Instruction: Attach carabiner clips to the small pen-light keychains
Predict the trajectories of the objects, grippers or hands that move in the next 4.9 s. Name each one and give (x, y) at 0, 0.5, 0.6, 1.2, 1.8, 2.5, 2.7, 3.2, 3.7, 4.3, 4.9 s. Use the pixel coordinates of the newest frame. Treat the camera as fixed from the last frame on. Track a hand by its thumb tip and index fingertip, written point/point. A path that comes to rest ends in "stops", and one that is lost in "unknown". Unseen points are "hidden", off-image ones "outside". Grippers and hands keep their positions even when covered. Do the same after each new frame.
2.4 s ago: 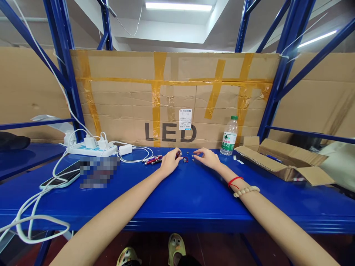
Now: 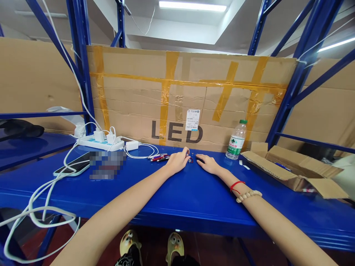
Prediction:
left hand: (190, 156)/(189, 154) (189, 157)/(189, 156) (189, 157)/(189, 156) (190, 158)/(190, 153) (191, 158)/(189, 158) (189, 155)/(188, 154) (194, 161)/(193, 160) (188, 155)/(187, 155) (196, 165)/(194, 161) (190, 156)/(189, 156) (190, 156)/(192, 160)
right hand: (198, 160)/(195, 156) (199, 160)/(196, 159) (199, 160)/(196, 160) (194, 163)/(193, 163) (192, 155)/(190, 155) (191, 159)/(188, 158) (191, 161)/(190, 164) (190, 162)/(188, 163) (195, 158)/(193, 157) (192, 155)/(191, 154) (192, 156)/(190, 155)

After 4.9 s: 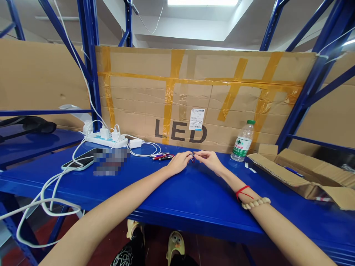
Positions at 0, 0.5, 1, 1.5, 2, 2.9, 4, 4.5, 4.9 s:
left hand: (192, 156)/(194, 160) (195, 161)/(194, 161) (195, 158)/(194, 159) (196, 160)/(201, 157) (193, 156)/(194, 160) (196, 160)/(196, 163) (194, 157)/(197, 156) (194, 157)/(197, 155) (193, 156)/(195, 158)
right hand: (194, 156)/(192, 155) (196, 161)/(197, 161) (196, 158)/(197, 160) (196, 157)/(198, 161) (195, 157)/(194, 155) (197, 161)/(198, 159) (197, 154)/(196, 157) (196, 154)/(197, 158) (195, 155)/(194, 154)

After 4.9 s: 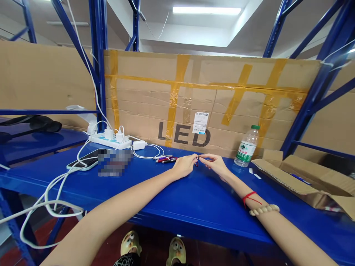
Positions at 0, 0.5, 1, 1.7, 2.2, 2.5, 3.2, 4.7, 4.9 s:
left hand: (197, 159)/(199, 161) (199, 162)/(199, 166) (200, 166)/(200, 170) (199, 166)/(202, 168) (198, 164)/(199, 165) (199, 162)/(199, 166) (198, 162)/(201, 160) (197, 162)/(199, 163) (197, 161)/(199, 163)
right hand: (199, 159)/(198, 157) (200, 163)/(199, 160) (202, 167)/(202, 166) (199, 166)/(203, 169) (199, 163)/(200, 166) (199, 161)/(200, 166) (199, 158)/(202, 165) (198, 159)/(199, 166) (198, 159)/(198, 159)

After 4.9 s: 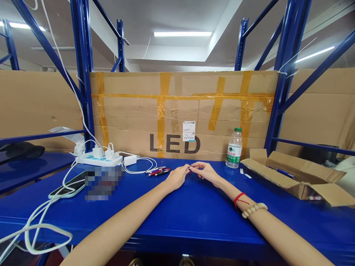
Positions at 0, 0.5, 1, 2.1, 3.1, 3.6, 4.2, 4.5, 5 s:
left hand: (189, 170)/(191, 171) (190, 171)/(191, 172) (190, 173)/(191, 173) (189, 171)/(192, 172) (190, 172)/(192, 173) (190, 171)/(191, 171) (190, 170)/(190, 171) (189, 170)/(188, 172) (184, 164)/(184, 168)
right hand: (190, 167)/(190, 168) (191, 170)/(191, 171) (191, 172)/(192, 172) (190, 170)/(191, 168) (191, 173)/(194, 174) (189, 170)/(192, 173) (189, 169)/(190, 172) (190, 166)/(190, 172) (189, 175)/(188, 172)

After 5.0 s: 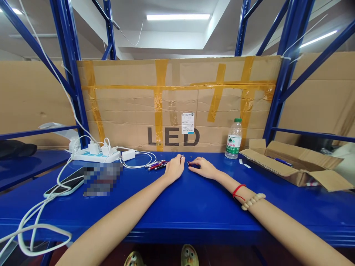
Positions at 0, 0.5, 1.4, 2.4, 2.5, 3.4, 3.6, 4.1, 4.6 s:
red pen-light keychain: (194, 165) (192, 168) (191, 166) (196, 155) (195, 156) (183, 165) (181, 167) (172, 165) (167, 163)
left hand: (184, 157)/(183, 161) (184, 157)/(183, 161) (186, 161)/(186, 162) (188, 158)/(187, 162) (190, 160)/(189, 161) (179, 165)/(178, 166) (176, 166)/(174, 163) (164, 167)/(164, 158) (160, 166)/(160, 163)
right hand: (189, 167)/(188, 164) (190, 168)/(189, 169) (188, 169)/(190, 172) (193, 154)/(190, 156) (192, 154)/(189, 155) (190, 166)/(183, 162) (190, 167)/(183, 164) (190, 168)/(184, 165) (193, 160)/(189, 157)

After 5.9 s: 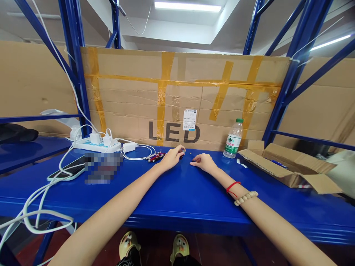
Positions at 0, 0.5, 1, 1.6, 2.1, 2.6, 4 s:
right hand: (190, 164)/(192, 162) (190, 153)/(189, 152) (187, 157)/(186, 160) (188, 150)/(187, 150) (154, 147)/(150, 148) (158, 144)/(156, 144) (179, 152)/(176, 147)

